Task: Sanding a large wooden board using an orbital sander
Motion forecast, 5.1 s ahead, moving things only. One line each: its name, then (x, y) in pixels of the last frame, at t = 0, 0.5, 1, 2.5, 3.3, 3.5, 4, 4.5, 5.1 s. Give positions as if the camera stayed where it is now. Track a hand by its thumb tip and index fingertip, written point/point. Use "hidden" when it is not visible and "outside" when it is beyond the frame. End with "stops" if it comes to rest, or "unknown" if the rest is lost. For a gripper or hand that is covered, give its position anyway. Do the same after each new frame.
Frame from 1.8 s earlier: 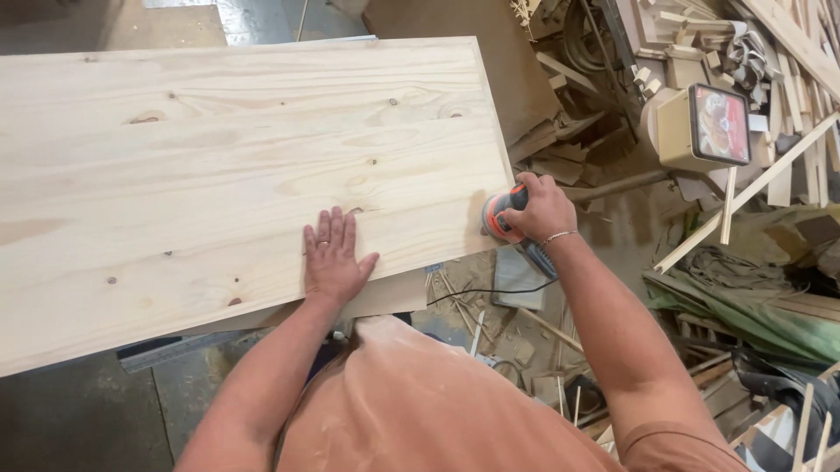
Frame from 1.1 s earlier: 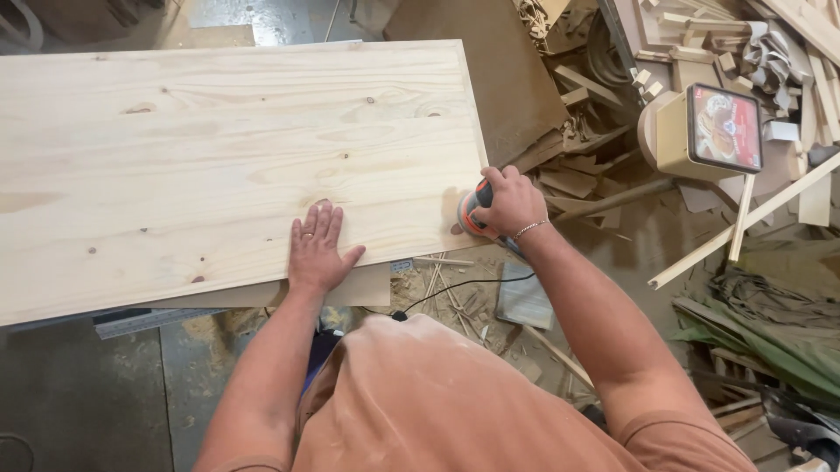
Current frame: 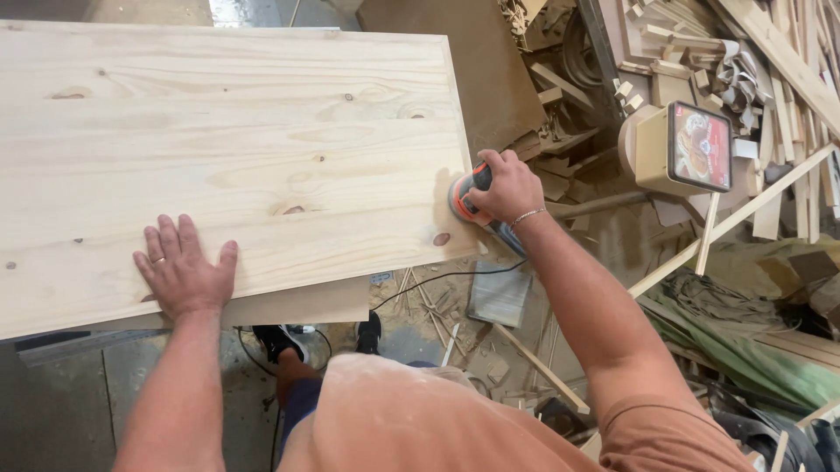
orange and grey orbital sander: (474, 194) (464, 148) (474, 175) (466, 160) (479, 229) (475, 225) (459, 165) (460, 126) (471, 190)
right hand: (476, 195)/(482, 159) (469, 142)/(469, 114) (481, 181)/(478, 146) (473, 164)/(471, 128) (481, 243)/(483, 206) (476, 237)/(479, 199) (463, 170)/(463, 133) (461, 124)/(463, 94) (477, 197)/(473, 160)

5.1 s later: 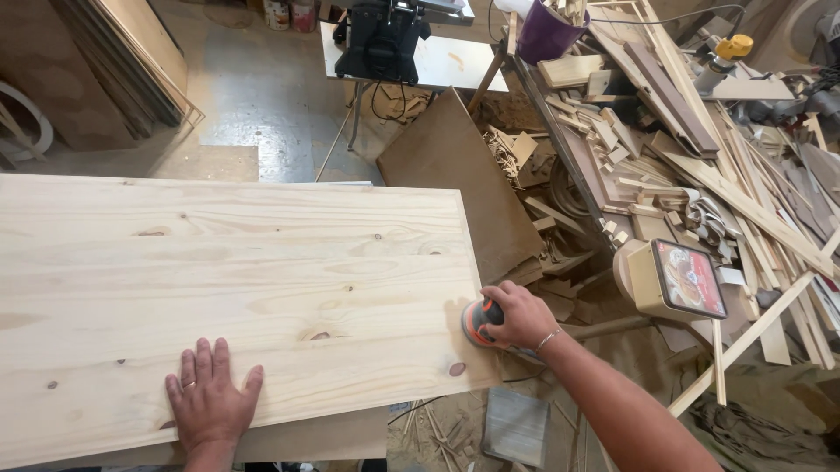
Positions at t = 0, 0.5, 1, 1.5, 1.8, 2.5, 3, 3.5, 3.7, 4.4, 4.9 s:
orange and grey orbital sander: (484, 321) (487, 347) (472, 298) (468, 272) (478, 298) (490, 335) (473, 306) (471, 294) (473, 306) (473, 348) (437, 350)
right hand: (490, 328)/(484, 294) (490, 359)/(487, 322) (478, 303)/(472, 270) (471, 274)/(468, 243) (483, 302)/(479, 269) (495, 346)/(490, 311) (479, 313)/(473, 279) (476, 299)/(472, 266) (479, 313)/(474, 279) (478, 357)/(476, 320) (440, 356)/(440, 320)

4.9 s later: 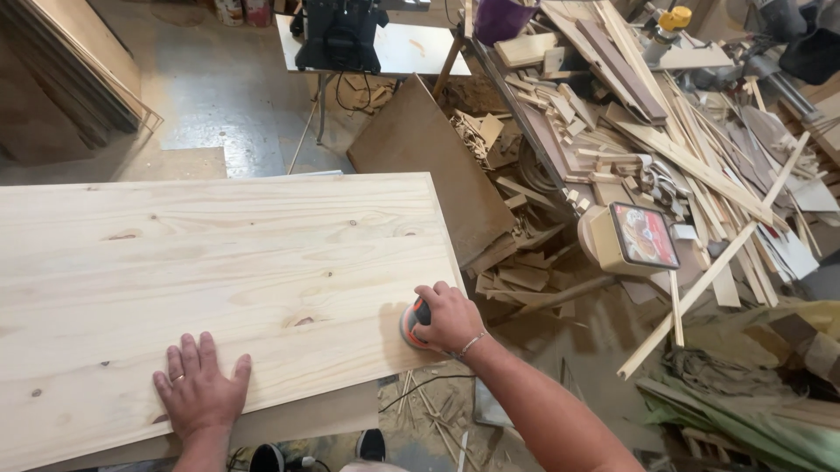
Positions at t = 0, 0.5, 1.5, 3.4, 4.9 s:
orange and grey orbital sander: (419, 323) (443, 326) (385, 353) (393, 352) (470, 346)
left hand: (246, 357)/(203, 332) (239, 358)/(196, 334) outside/(100, 356) outside (217, 394)/(205, 346)
right hand: (422, 327)/(420, 295) (446, 331)/(453, 295) (387, 354)/(397, 322) (391, 350)/(413, 314) (474, 349)/(488, 325)

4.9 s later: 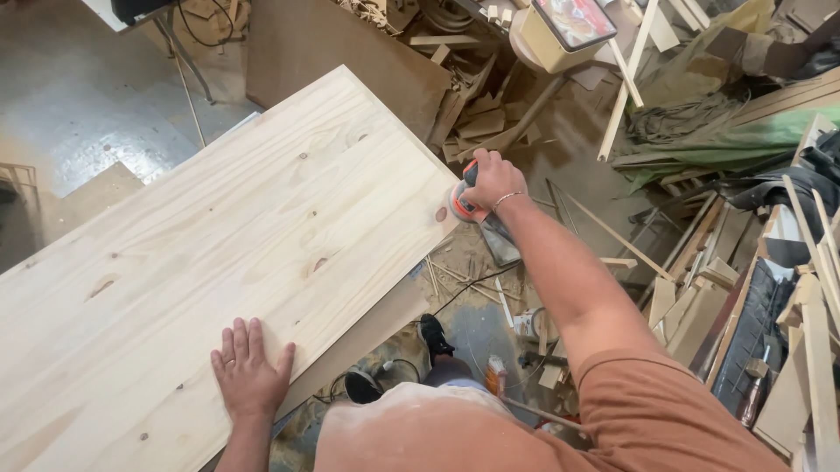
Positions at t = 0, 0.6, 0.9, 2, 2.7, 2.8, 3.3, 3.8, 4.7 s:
orange and grey orbital sander: (470, 195) (448, 168) (429, 150) (446, 147) (464, 164) (459, 162) (417, 138) (408, 123) (420, 129)
left hand: (289, 345)/(252, 319) (324, 292)/(276, 286) (326, 288)/(279, 282) (330, 289)/(285, 280) (328, 289)/(283, 282) (328, 289)/(283, 281) (399, 251)/(354, 248) (509, 216)/(480, 189) (443, 218)/(410, 211)
right hand: (474, 196)/(476, 170) (447, 165)/(444, 142) (425, 147)/(427, 126) (455, 152)/(432, 121) (470, 174)/(454, 138) (463, 166)/(447, 130) (424, 146)/(397, 114) (412, 128)/(393, 107) (428, 133)/(396, 115)

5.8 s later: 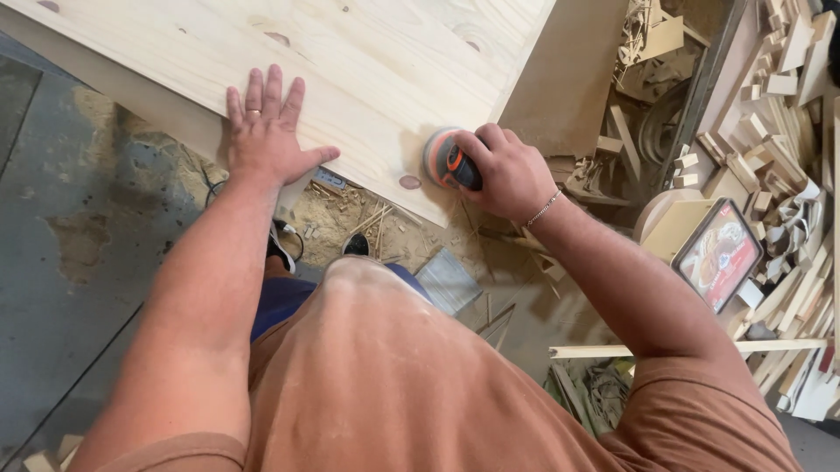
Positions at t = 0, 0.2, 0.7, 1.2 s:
right hand: (454, 185)/(456, 143) (456, 186)/(455, 145) (457, 194)/(459, 152) (470, 197)/(473, 152)

